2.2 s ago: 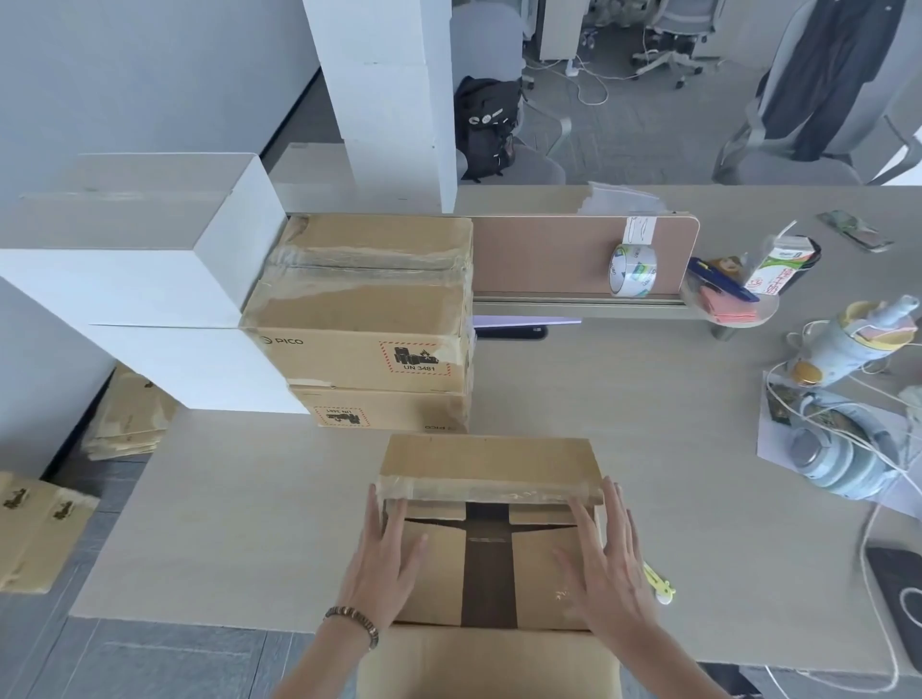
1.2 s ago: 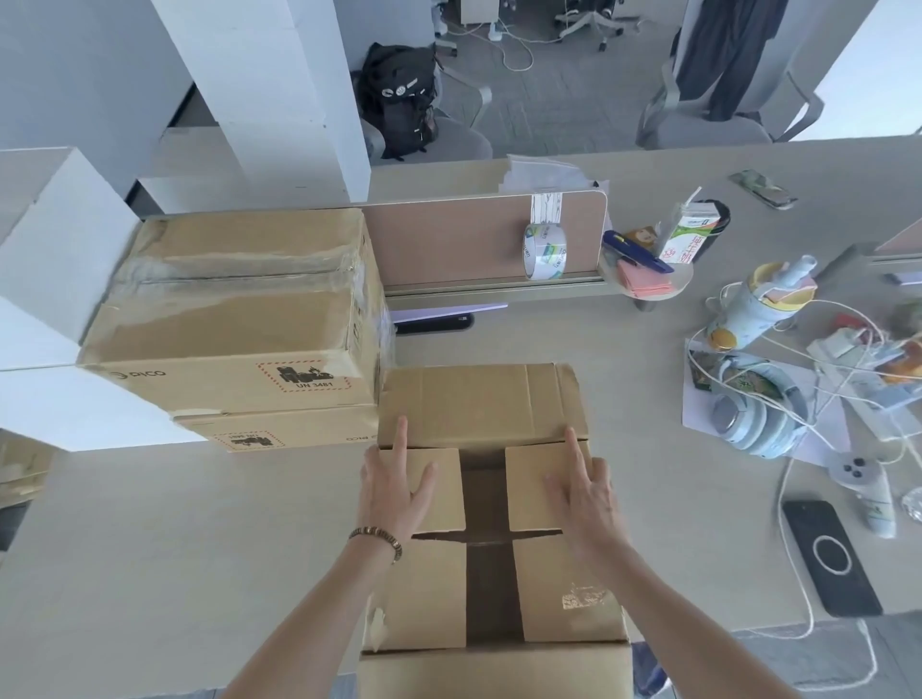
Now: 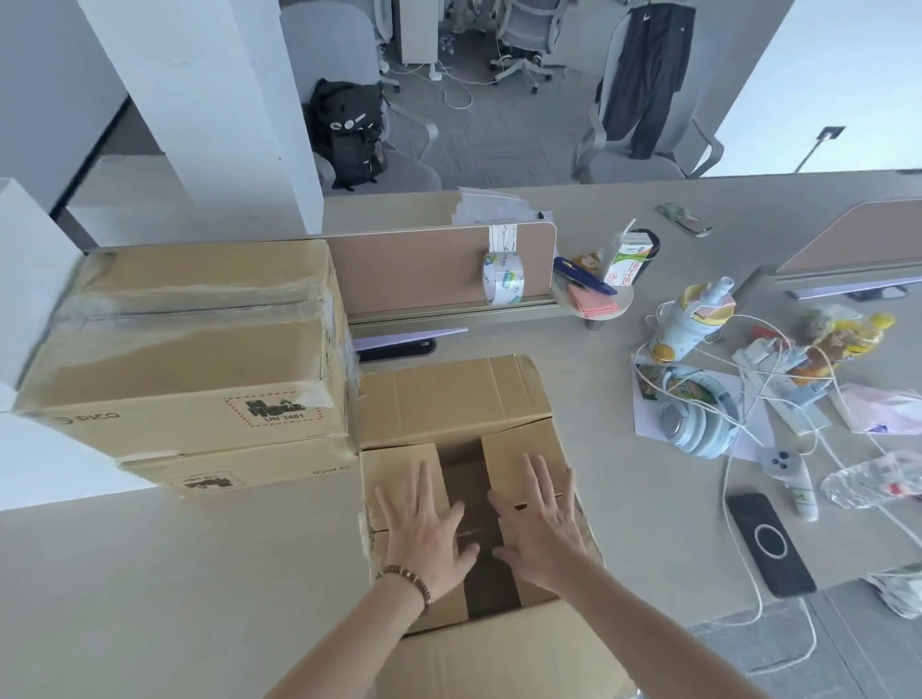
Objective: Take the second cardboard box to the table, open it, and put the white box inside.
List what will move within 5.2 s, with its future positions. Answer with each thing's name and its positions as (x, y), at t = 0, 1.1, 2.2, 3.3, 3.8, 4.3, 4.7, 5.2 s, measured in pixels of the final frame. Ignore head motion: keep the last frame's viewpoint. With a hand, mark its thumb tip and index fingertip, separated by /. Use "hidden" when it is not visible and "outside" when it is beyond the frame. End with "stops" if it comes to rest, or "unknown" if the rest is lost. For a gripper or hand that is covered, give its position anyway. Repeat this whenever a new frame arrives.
brown cardboard box: (478, 530) (478, 525) (474, 522) (459, 436) stops
white box: (29, 288) (29, 288) (29, 288) (29, 288) (29, 288) outside outside outside
left hand: (475, 541)/(458, 504) (331, 538)/(311, 518) (373, 541)/(347, 483) (30, 501)/outside outside outside outside outside
right hand: (495, 549)/(491, 494) (564, 478)/(560, 455) (567, 512)/(557, 458) (199, 420)/(206, 362) outside outside outside outside

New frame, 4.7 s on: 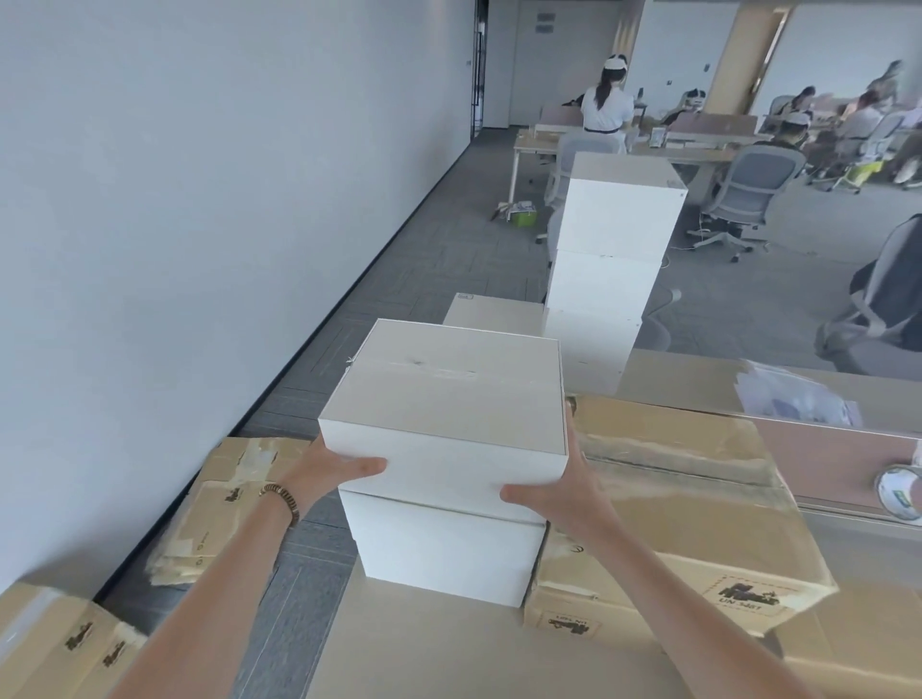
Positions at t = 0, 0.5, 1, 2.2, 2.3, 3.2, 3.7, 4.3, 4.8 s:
white box: (447, 411) (436, 409) (482, 402) outside outside outside outside outside outside
left hand: (395, 472)/(382, 442) (381, 462)/(373, 424) (427, 487)/(402, 443) outside outside outside outside outside outside
right hand: (497, 498)/(550, 398) (500, 489)/(538, 398) (584, 509)/(644, 390) outside outside outside outside outside outside

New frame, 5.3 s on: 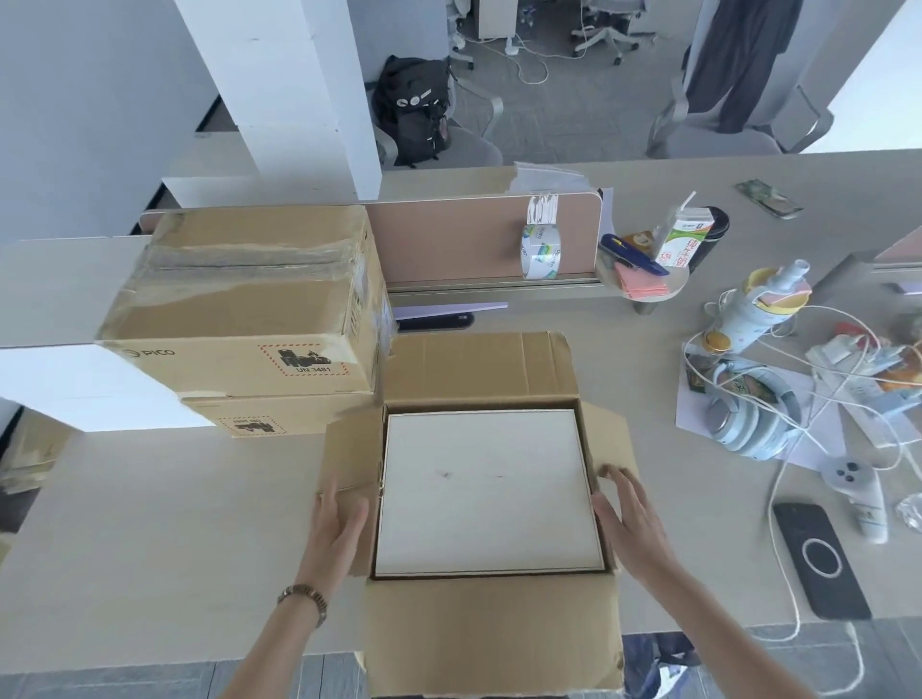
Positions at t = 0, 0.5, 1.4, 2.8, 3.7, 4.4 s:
brown cardboard box: (490, 512) (496, 509) (521, 532) (485, 502) (526, 589) (505, 529)
left hand: (366, 498)/(336, 469) (326, 477)/(327, 482) (325, 447)/(311, 463) (441, 493)/(438, 456) (415, 573)/(391, 523) (429, 497)/(390, 455)
right hand: (592, 491)/(605, 470) (615, 472)/(632, 467) (654, 451)/(668, 468) (531, 483)/(536, 442) (598, 555)/(599, 543) (556, 509)/(578, 462)

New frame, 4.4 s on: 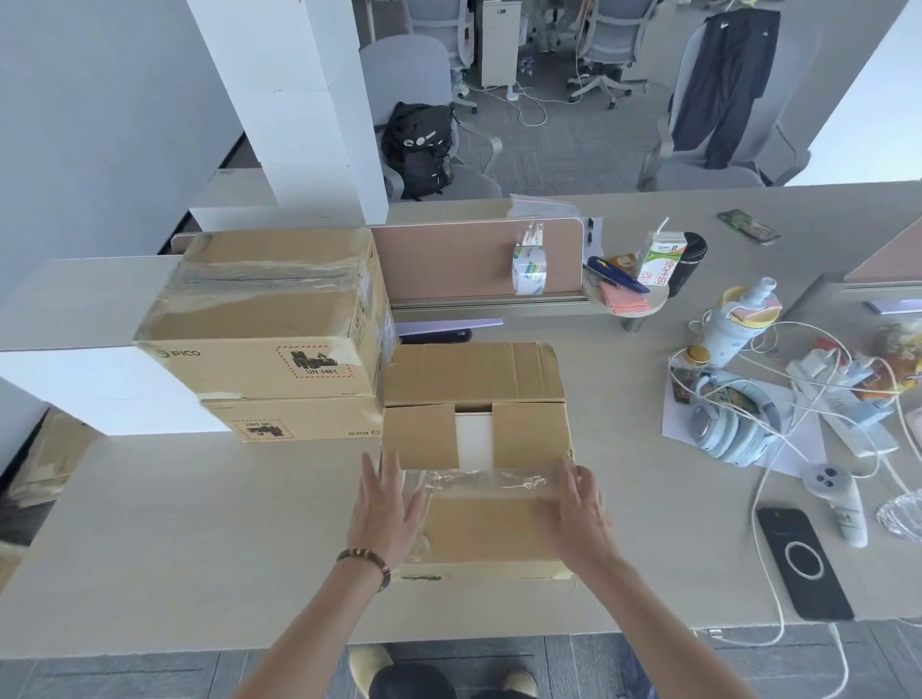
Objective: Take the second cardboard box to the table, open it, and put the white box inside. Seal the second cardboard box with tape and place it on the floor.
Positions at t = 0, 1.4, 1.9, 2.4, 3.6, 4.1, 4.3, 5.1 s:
brown cardboard box: (478, 483) (484, 495) (480, 497) (482, 499) (494, 505) (499, 496) stops
left hand: (422, 487)/(388, 449) (405, 382)/(377, 372) (381, 389)/(394, 404) (418, 429)/(388, 412) (419, 440)/(388, 410) (454, 385)/(443, 381) (486, 317)/(474, 315) (515, 241)/(507, 248)
right hand: (540, 500)/(561, 459) (540, 380)/(566, 370) (576, 381)/(556, 401) (533, 443)/(538, 427) (530, 431)/(547, 421) (537, 381)/(549, 366) (530, 333)/(543, 319) (534, 259)/(535, 275)

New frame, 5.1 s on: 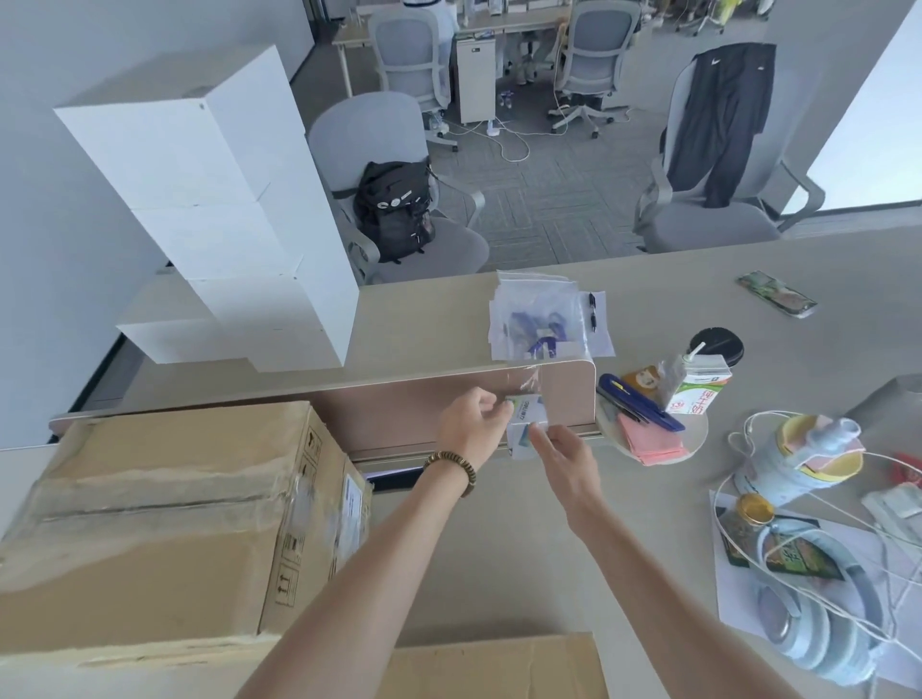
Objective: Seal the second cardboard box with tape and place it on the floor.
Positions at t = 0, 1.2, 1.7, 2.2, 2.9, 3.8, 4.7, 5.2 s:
roll of clear tape: (524, 427) (557, 435) (520, 547) (483, 678) outside outside outside outside
left hand: (506, 401)/(496, 403) (542, 364)/(533, 372) (476, 473)/(455, 465) (404, 630)/(364, 580) outside outside outside outside
right hand: (534, 424)/(537, 449) (572, 420)/(581, 450) (514, 524)/(541, 558) (472, 675)/outside outside outside outside outside

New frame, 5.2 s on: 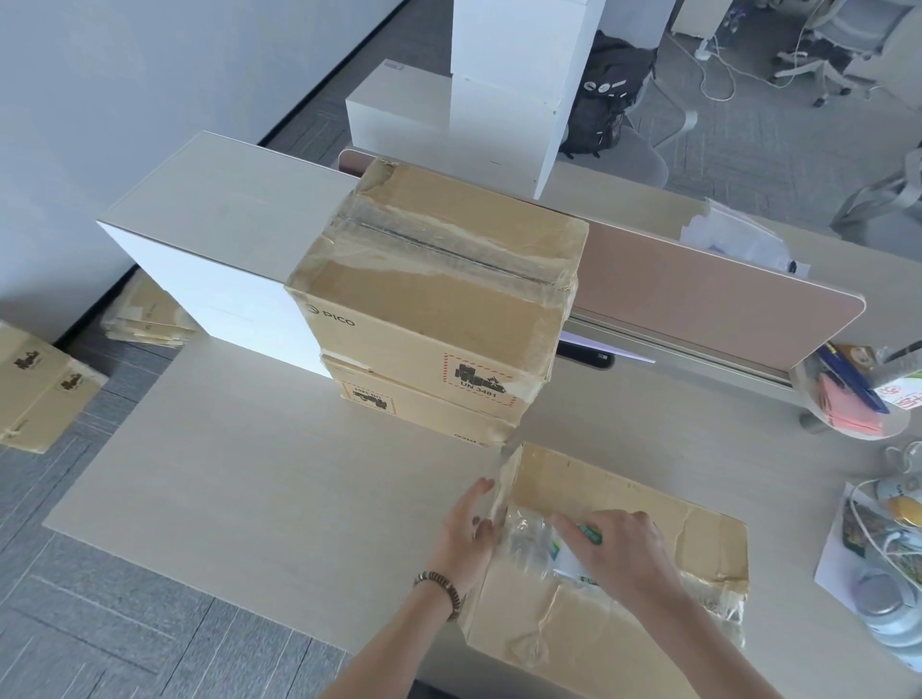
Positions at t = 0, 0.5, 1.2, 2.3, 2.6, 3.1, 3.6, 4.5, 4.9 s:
roll of clear tape: (573, 553) (595, 562) (648, 582) (771, 626) (803, 634) (801, 635) (812, 652) (730, 635) (714, 627)
left hand: (483, 525)/(495, 490) (562, 586)/(512, 485) (567, 607)/(521, 491) (579, 610)/(508, 507) (580, 611)/(506, 502) (665, 630)/(639, 505) (641, 628)/(604, 506) (557, 612)/(544, 498) (625, 635)/(599, 525)
right hand: (558, 513)/(613, 548) (581, 525)/(631, 553) (628, 545)/(664, 593) (773, 581)/(814, 620) (784, 581)/(864, 637) (779, 583)/(852, 635) (804, 591)/(864, 652) (723, 612)/(759, 636) (702, 607)/(745, 630)

